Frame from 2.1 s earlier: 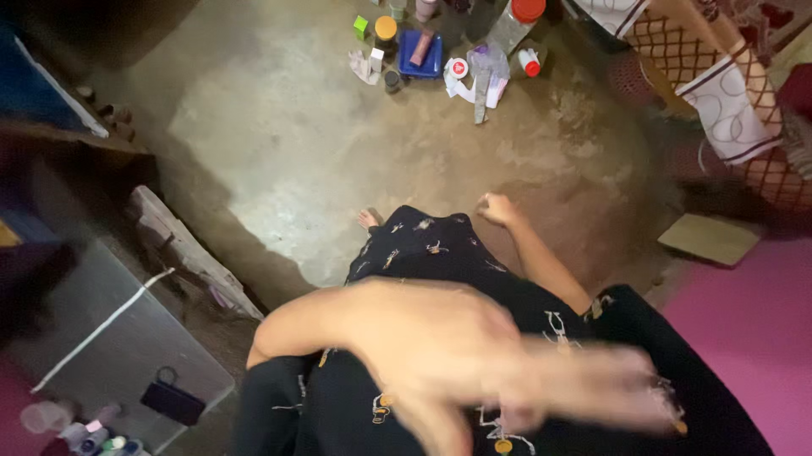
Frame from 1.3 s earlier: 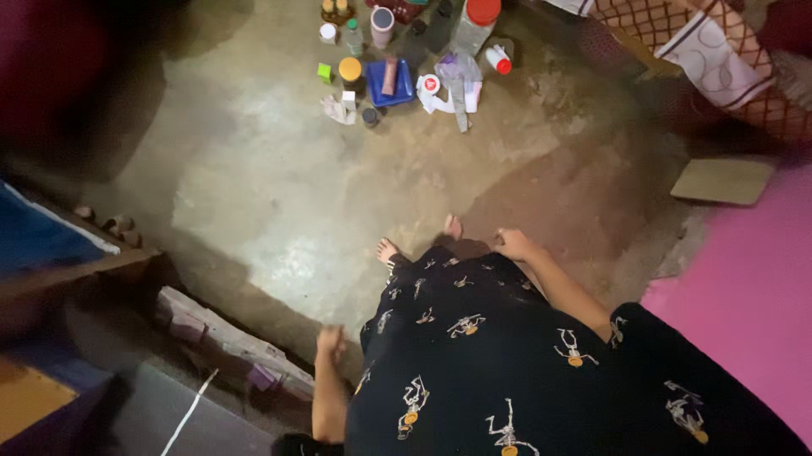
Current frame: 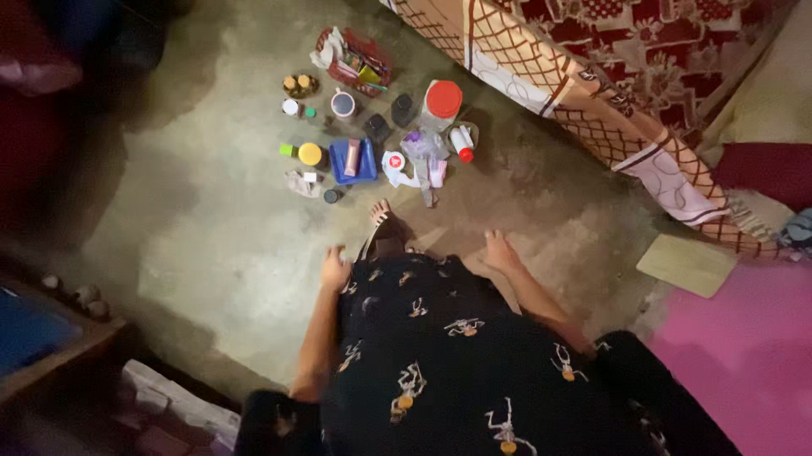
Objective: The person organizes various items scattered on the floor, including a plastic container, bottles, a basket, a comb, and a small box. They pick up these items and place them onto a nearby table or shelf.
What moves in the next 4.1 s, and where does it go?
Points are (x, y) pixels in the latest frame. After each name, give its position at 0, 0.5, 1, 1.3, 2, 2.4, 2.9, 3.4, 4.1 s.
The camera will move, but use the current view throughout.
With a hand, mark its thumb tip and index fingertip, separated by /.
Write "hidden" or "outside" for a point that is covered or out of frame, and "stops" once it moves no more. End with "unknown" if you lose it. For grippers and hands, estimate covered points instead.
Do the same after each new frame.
large clear jar with red lid: (440, 106) (440, 106) (441, 116) (448, 100) (404, 197) (441, 413) outside outside outside
left hand: (351, 259)/(345, 244) (404, 158)/(389, 133) (440, 160)/(428, 150) (437, 169)/(430, 161) (352, 268)/(345, 248) outside/(430, 448) outside outside outside
right hand: (476, 261)/(484, 228) (449, 149)/(458, 110) (436, 129)/(434, 95) (444, 115)/(448, 76) (494, 250)/(484, 177) outside outside outside outside

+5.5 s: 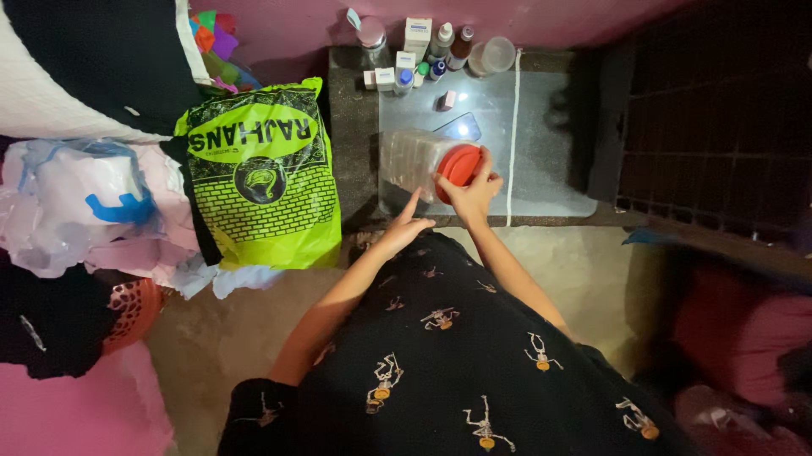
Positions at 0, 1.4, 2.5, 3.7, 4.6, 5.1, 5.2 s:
large clear jar with red lid: (431, 165) (347, 110) (357, 81) (355, 79) (352, 75) (370, 126) (365, 134)
small clear bottle with pink lid: (373, 42) (373, 42) (373, 42) (389, 38) (397, 39) stops
left hand: (432, 223)/(417, 187) (344, 231)/(344, 214) (389, 134)/(358, 83) (379, 121)/(363, 65) (384, 115)/(352, 54) (397, 200)/(369, 134) (393, 206)/(359, 142)
right hand: (435, 177)/(486, 149) (365, 119)/(401, 111) (378, 105)/(402, 87) (386, 47)/(379, 44) (400, 82)/(397, 70) (370, 85)/(361, 64) (361, 82)/(351, 60)

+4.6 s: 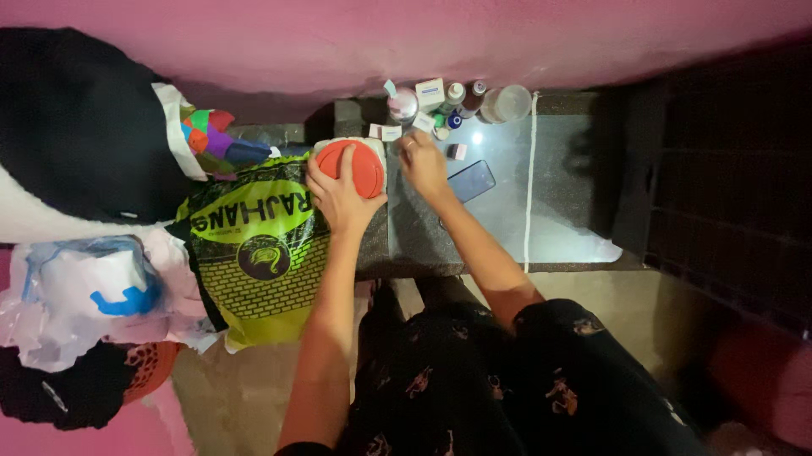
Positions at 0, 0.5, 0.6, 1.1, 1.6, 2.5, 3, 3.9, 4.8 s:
large clear jar with red lid: (350, 170) (367, 265) (362, 271) (342, 264) (321, 150) (339, 125) (340, 123) (349, 124) (349, 124)
tiny white and pink box: (376, 130) (369, 131) (374, 128) (369, 136) (408, 183) (401, 161) (397, 146) (396, 187) hidden
left hand: (386, 198)/(350, 144) (399, 321)/(364, 265) (394, 326)/(355, 271) (372, 318)/(329, 262) (366, 187)/(326, 112) (373, 149)/(340, 93) (371, 153)/(337, 89) (414, 299)/(392, 255) outside
right hand: (404, 154)/(400, 142) (373, 149)/(364, 128) (365, 141)/(354, 120) (358, 146)/(361, 137) (414, 204)/(409, 193) (416, 188)/(410, 166) (399, 166)/(395, 150) (442, 304)/(443, 291) outside

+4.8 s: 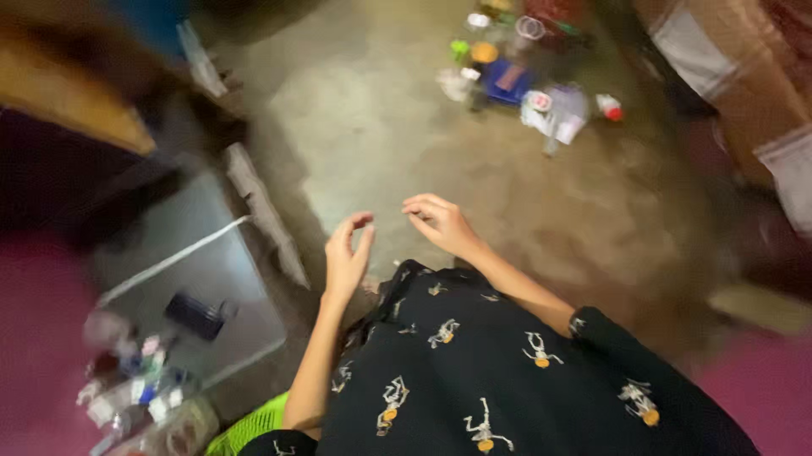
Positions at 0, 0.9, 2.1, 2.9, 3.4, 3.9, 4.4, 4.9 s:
left hand: (370, 229)/(368, 218) (697, 233)/(701, 227) (811, 37)/(796, 36) (763, 23)/(736, 20) (734, 10)/(706, 9) (712, 31)/(697, 39) (648, 114)/(644, 117) (648, 120)/(644, 123)
right hand: (414, 216)/(406, 209) (668, 240)/(670, 227) (765, 57)/(759, 41) (734, 55)/(725, 53) (715, 60)/(706, 54) (656, 81)/(654, 83) (609, 113)/(611, 119) (609, 107)/(608, 113)

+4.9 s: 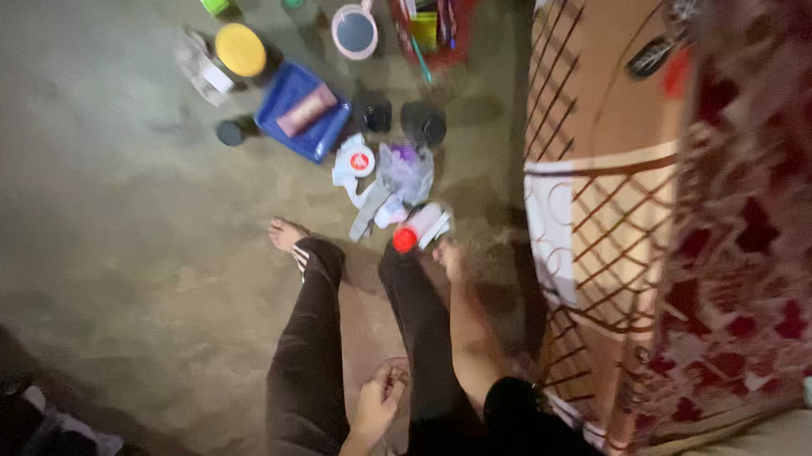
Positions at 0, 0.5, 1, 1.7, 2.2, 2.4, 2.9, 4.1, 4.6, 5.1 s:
small round basket with red-capped white bottle: (426, 227) (282, 395) outside outside outside outside outside outside outside outside
left hand: (399, 381)/(402, 370) outside/(193, 428) outside outside outside outside outside outside outside outside
right hand: (443, 236)/(438, 243) (320, 350)/(323, 359) outside outside outside outside outside outside outside outside

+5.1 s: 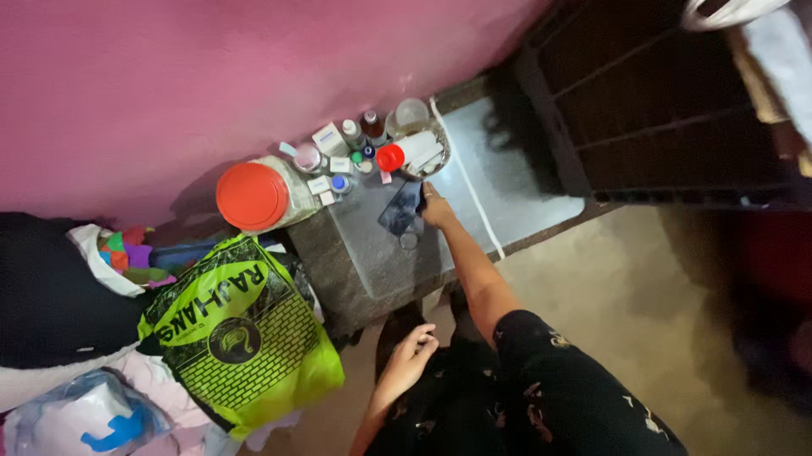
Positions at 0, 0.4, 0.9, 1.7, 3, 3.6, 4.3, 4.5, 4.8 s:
black smartphone: (401, 208) (402, 206) (393, 216) (404, 226) hidden hidden hidden hidden hidden
left hand: (433, 341)/(431, 325) (427, 337)/(423, 321) (436, 333)/(430, 316) (426, 298)/(427, 278) outside outside outside outside outside
right hand: (418, 205)/(421, 173) (418, 217)/(426, 175) (411, 213)/(434, 186) (456, 203)/(454, 191) outside outside outside outside outside

